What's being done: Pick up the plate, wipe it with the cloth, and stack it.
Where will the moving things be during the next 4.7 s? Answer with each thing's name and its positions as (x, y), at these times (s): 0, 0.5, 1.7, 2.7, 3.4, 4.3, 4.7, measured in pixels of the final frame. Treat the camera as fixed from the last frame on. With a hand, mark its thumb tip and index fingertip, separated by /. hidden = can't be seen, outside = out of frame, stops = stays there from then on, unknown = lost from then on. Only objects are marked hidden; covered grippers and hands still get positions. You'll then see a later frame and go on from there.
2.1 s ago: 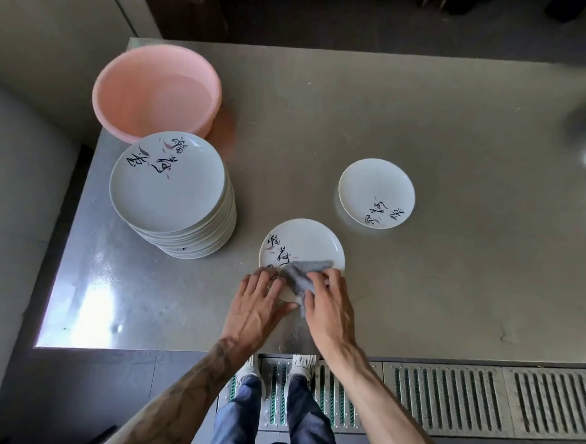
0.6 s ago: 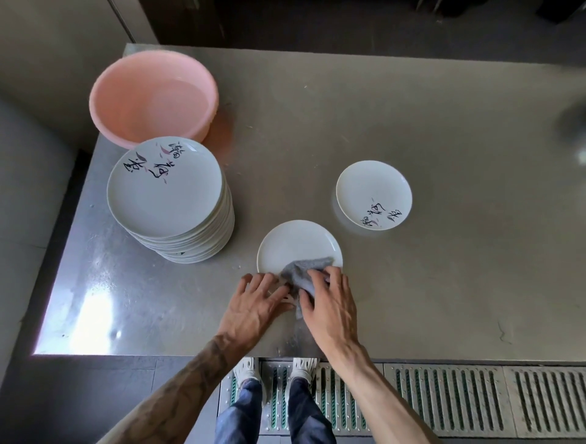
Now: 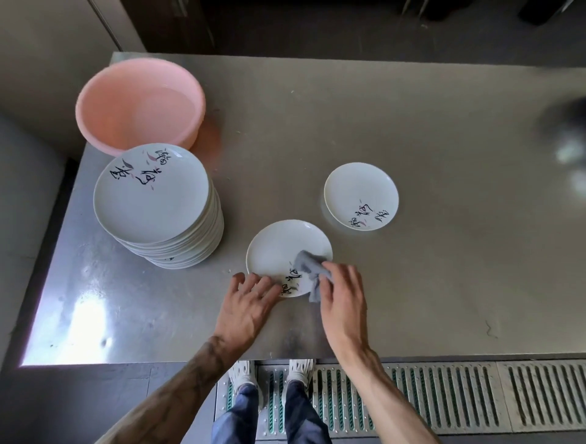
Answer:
white plate with black calligraphy: (289, 258) (296, 257) (299, 278) (296, 280) (295, 272) (304, 283) (302, 282)
gray cloth: (313, 271) (334, 235) (324, 269) (321, 278) (317, 282) (329, 284) (322, 289)
left hand: (272, 293)/(277, 286) (268, 254)/(264, 270) (293, 303)/(268, 252) (288, 301)/(273, 256) (284, 287)/(269, 253) (294, 290)/(280, 260) (291, 296)/(275, 271)
right hand: (325, 278)/(321, 267) (340, 242)/(340, 232) (324, 283)/(329, 266) (322, 290)/(329, 270) (311, 299)/(322, 280) (330, 297)/(335, 279) (320, 305)/(329, 284)

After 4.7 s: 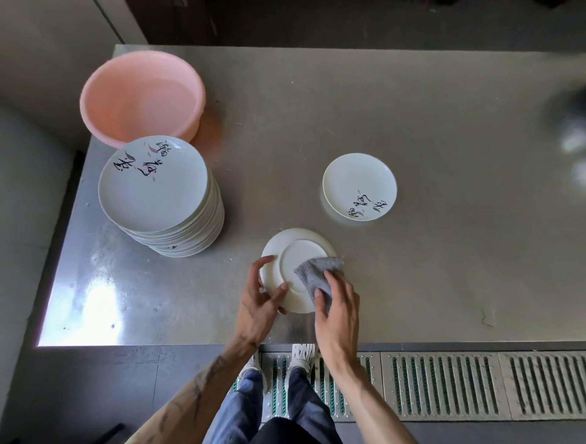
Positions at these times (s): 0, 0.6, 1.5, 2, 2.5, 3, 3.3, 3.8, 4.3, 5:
white plate with black calligraphy: (299, 270) (293, 274) (286, 274) (294, 271) (290, 270) (286, 262) (291, 262) (295, 256) (298, 249) (321, 166)
gray cloth: (319, 277) (316, 270) (312, 275) (315, 277) (307, 275) (308, 262) (308, 268) (313, 265) (307, 269) (349, 258)
left hand: (289, 284)/(273, 259) (284, 284)/(273, 254) (276, 292)/(272, 262) (285, 295)/(273, 253) (282, 286)/(271, 248) (279, 281)/(266, 251) (283, 283)/(268, 252) (276, 273)/(271, 266) (282, 272)/(274, 260) (303, 182)/(300, 177)
right hand: (317, 292)/(325, 272) (320, 283)/(323, 266) (316, 287)/(319, 273) (316, 290)/(319, 273) (310, 289)/(312, 274) (311, 275)/(313, 261) (307, 281)/(309, 267) (313, 280)/(315, 265) (308, 281)/(307, 268) (359, 264)/(356, 254)

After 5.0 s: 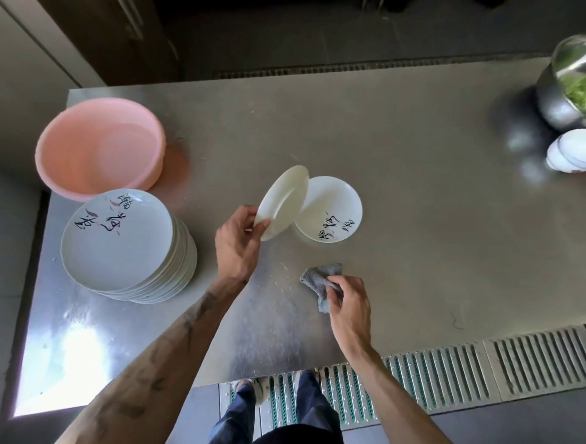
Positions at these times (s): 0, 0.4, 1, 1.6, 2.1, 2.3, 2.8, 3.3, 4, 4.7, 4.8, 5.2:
white plate with black calligraphy: (282, 202) (324, 199) (329, 200) (328, 196) (330, 195) (326, 199) (320, 209) stops
gray cloth: (321, 284) (327, 280) (324, 278) (325, 279) (326, 278) (327, 278) (326, 279) (325, 279) (322, 278) (281, 275) (281, 276) (278, 280)
left hand: (267, 220)/(263, 215) (301, 212)/(299, 210) (309, 229)/(309, 224) (309, 228)/(306, 218) (305, 204)/(295, 182) (302, 210)/(294, 188) (296, 213)/(284, 204) (321, 242)/(289, 194) (298, 224)/(277, 198) (90, 249)/(69, 223) (92, 247)/(71, 223) (82, 248)/(68, 221)
right hand: (331, 289)/(328, 279) (337, 284)/(333, 274) (334, 281)/(331, 271) (334, 282)/(331, 272) (334, 281)/(333, 273) (336, 281)/(334, 272) (334, 283)/(331, 273) (334, 283)/(331, 274) (331, 283)/(327, 272) (292, 276)/(286, 270) (293, 278)/(286, 271) (289, 283)/(283, 276)

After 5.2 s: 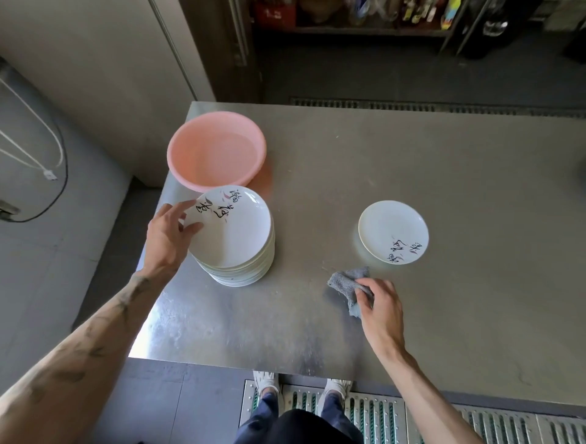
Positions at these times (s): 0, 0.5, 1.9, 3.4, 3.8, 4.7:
white plate with black calligraphy: (228, 227) (234, 231) (330, 300) (326, 287) (324, 283) (329, 281)
gray cloth: (351, 288) (350, 289) (322, 282) (331, 291) (330, 290) (337, 287)
left hand: (199, 226)/(195, 203) (195, 231)/(206, 219) (319, 321)/(300, 275) (314, 320)/(301, 288) (315, 312)/(299, 294) (315, 305)/(304, 280)
right hand: (361, 293)/(356, 285) (359, 293)/(354, 285) (318, 301)/(319, 283) (333, 306)/(337, 292) (329, 304)/(332, 288) (339, 295)/(341, 287)

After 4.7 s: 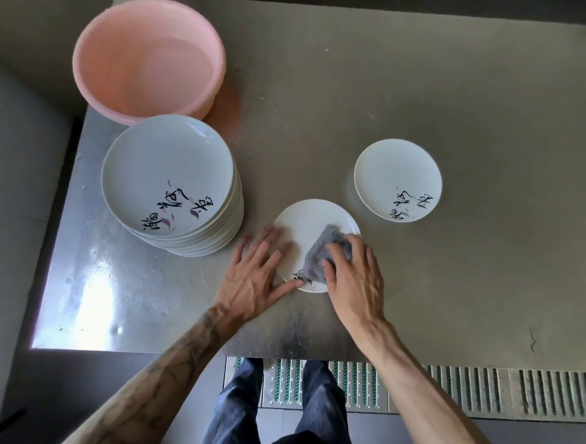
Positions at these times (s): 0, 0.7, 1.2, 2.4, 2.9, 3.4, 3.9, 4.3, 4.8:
gray cloth: (326, 254) (324, 255) (324, 255) (323, 251) (312, 261) (323, 251) (325, 248) (317, 254) (321, 249)
left hand: (299, 277)/(284, 245) (298, 284)/(285, 258) (295, 280)/(286, 246) (292, 277)/(286, 246) (304, 289)/(287, 259) (300, 287)/(295, 261) (293, 278)/(292, 255) (302, 283)/(289, 258) (296, 283)/(291, 255)
right hand: (329, 263)/(331, 253) (327, 271)/(330, 254) (327, 272)/(332, 254) (329, 266)/(331, 248) (315, 278)/(318, 260) (325, 269)/(327, 250) (328, 267)/(330, 246) (316, 274)/(322, 253) (321, 269)/(328, 247)

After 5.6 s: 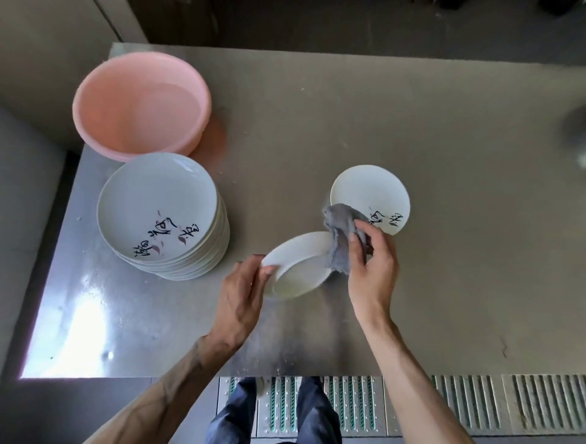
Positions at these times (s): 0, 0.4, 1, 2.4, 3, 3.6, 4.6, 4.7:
white plate with black calligraphy: (299, 265) (297, 299) (290, 287) (293, 270) (299, 287) (297, 284) (296, 274) (295, 272)
gray cloth: (344, 236) (310, 263) (315, 266) (324, 277) (330, 277) (327, 284) stops
left hand: (267, 262)/(272, 269) (272, 272)/(273, 277) (266, 266)/(261, 268) (280, 291)/(265, 251) (292, 308)/(275, 271) (285, 295)/(274, 266) (285, 302)/(272, 266) (279, 295)/(270, 261)
right hand: (355, 237)/(357, 224) (309, 272)/(306, 258) (318, 272)/(319, 251) (321, 288)/(331, 267) (330, 283)/(334, 260) (323, 290)/(335, 268) (324, 288)/(332, 264) (325, 286)/(334, 262)

